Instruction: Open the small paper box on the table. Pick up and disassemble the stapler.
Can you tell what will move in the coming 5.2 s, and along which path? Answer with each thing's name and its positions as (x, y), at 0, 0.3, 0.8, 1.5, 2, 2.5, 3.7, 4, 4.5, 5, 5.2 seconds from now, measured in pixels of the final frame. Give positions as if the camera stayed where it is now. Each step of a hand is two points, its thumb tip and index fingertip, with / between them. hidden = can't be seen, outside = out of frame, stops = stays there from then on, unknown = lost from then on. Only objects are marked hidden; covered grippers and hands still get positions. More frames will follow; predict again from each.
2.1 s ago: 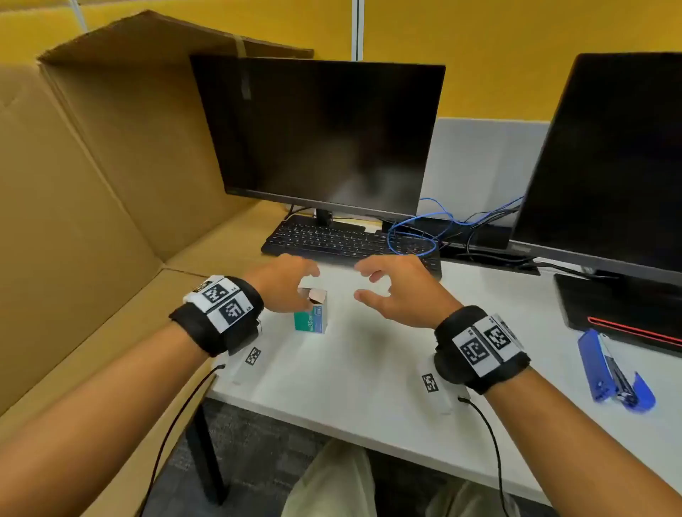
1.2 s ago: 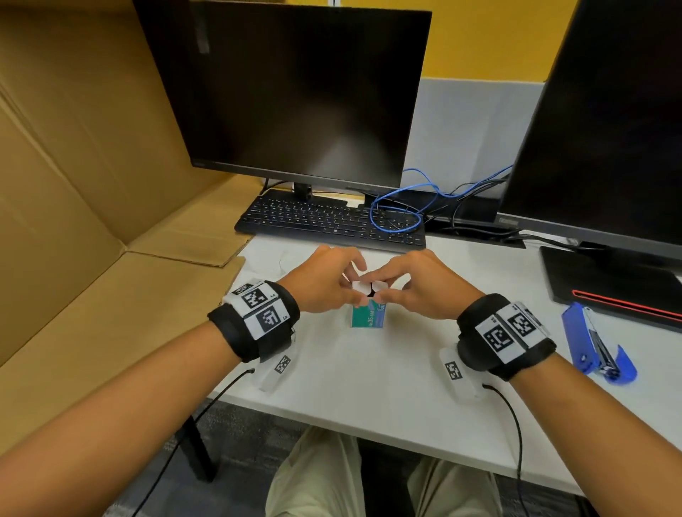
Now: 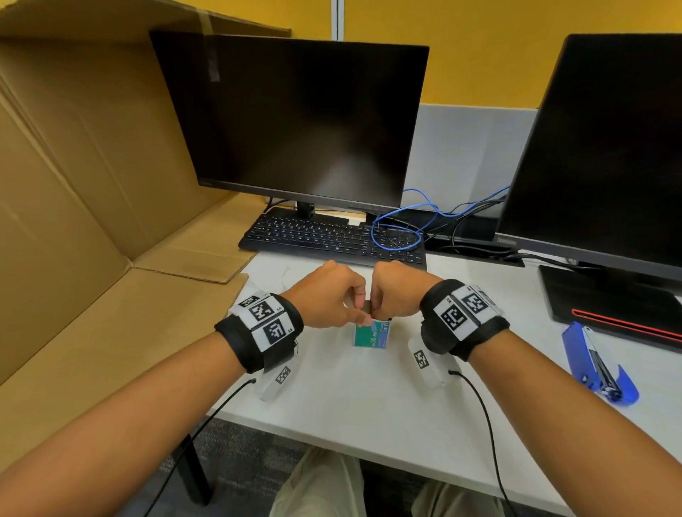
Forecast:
small green and white staple box: (372, 332) (373, 327) (375, 327) (394, 323) (441, 320) (467, 310) (458, 301) stops
blue stapler: (597, 366) (597, 366) (597, 366) (597, 366) (597, 366) (597, 366) (579, 368) (531, 366) (467, 349) (430, 322) (424, 314)
silver strip of staples: hidden hidden (368, 275) (406, 285) (473, 299) (543, 318) hidden hidden (507, 345) (480, 290) (481, 275)
left hand: (370, 323)/(357, 312) (371, 321)/(368, 291) (370, 316)/(371, 263) (389, 317)/(391, 283) (434, 313)/(452, 296) (458, 295)/(473, 287) (565, 377)/(563, 367) (508, 376)/(512, 349) (422, 362)/(437, 326) (414, 380)/(424, 291) (405, 368)/(424, 282)
right hand: (375, 316)/(375, 314) (372, 310)/(379, 302) (374, 281)/(380, 284) (417, 284)/(416, 280) (489, 301)/(454, 290) (532, 305)/(517, 311) (564, 362)/(598, 355) (522, 367)/(548, 359) (486, 368)/(502, 350) (470, 316)/(464, 293) (470, 302)/(463, 277)

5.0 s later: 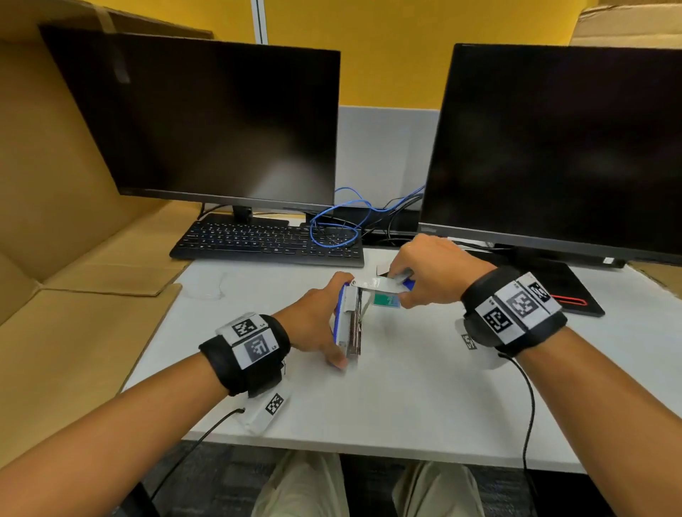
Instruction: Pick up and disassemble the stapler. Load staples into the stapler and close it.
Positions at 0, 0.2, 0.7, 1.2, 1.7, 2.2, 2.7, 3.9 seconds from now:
blue stapler: (357, 309) (349, 301) (348, 302) (372, 297) (364, 290) (370, 323) (371, 327) (388, 330)
silver strip of staples: (403, 275) (402, 261) (406, 265) (386, 268) (405, 281) (419, 309) (427, 312) (408, 318)
left hand: (349, 367)/(356, 282) (341, 357)/(354, 273) (334, 348)/(353, 276) (376, 279)/(377, 275) (355, 269)/(353, 274) (334, 314)/(332, 292) (322, 339)/(316, 325) (358, 324)/(379, 321)
right hand: (395, 300)/(390, 279) (394, 287)/(387, 265) (396, 280)/(386, 264) (368, 279)/(356, 256) (379, 302)/(384, 292) (400, 329)/(405, 313) (409, 333)/(417, 314) (407, 325)/(402, 312)

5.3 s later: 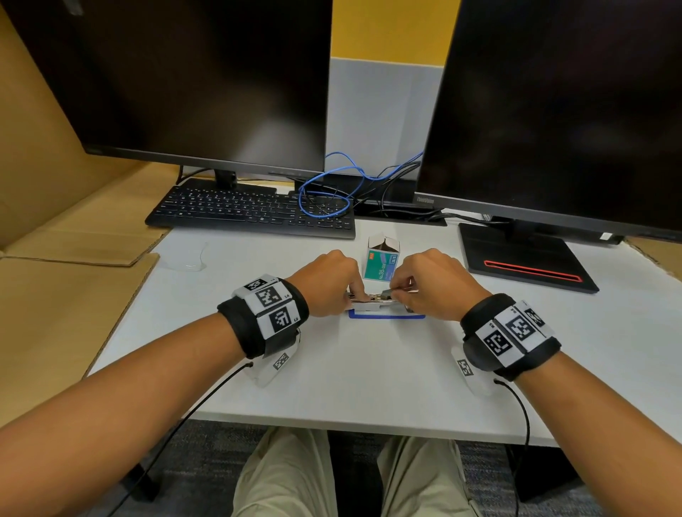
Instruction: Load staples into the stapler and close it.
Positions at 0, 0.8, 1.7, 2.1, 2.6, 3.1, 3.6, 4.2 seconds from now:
left hand: (347, 298)/(368, 297) (347, 300)/(368, 297) (347, 298)/(368, 296) (349, 299)/(368, 296) (348, 299)/(368, 295) (336, 309)/(354, 284) (308, 291)/(306, 283) (345, 271)/(346, 238)
right hand: (391, 293)/(393, 289) (397, 295)/(392, 288) (390, 303)/(388, 283) (399, 304)/(394, 296) (403, 304)/(395, 296) stops

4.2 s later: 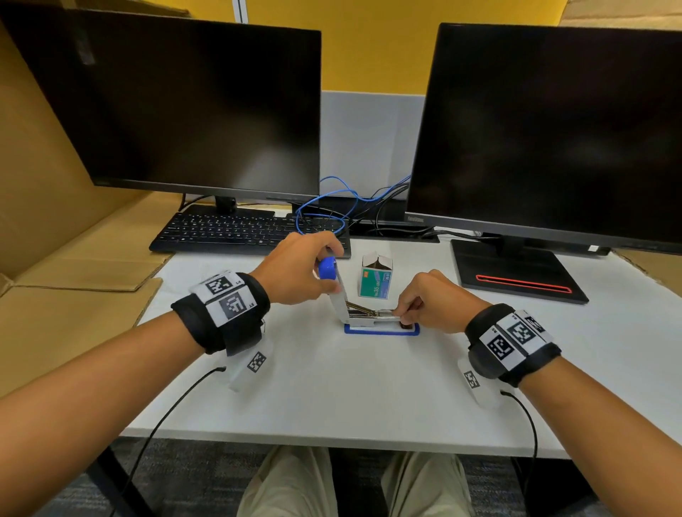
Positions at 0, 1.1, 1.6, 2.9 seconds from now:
small green and white staple box: (375, 279) (375, 279) (374, 277) (434, 277)
blue stapler: (368, 314) (377, 318) (339, 308) (300, 277)
left hand: (339, 290)/(340, 258) (379, 319)/(381, 302) (340, 310)/(344, 292) (302, 278)/(302, 263)
right hand: (401, 317)/(393, 312) (391, 331)/(398, 312) (380, 274)/(372, 248) (445, 274)/(432, 260)

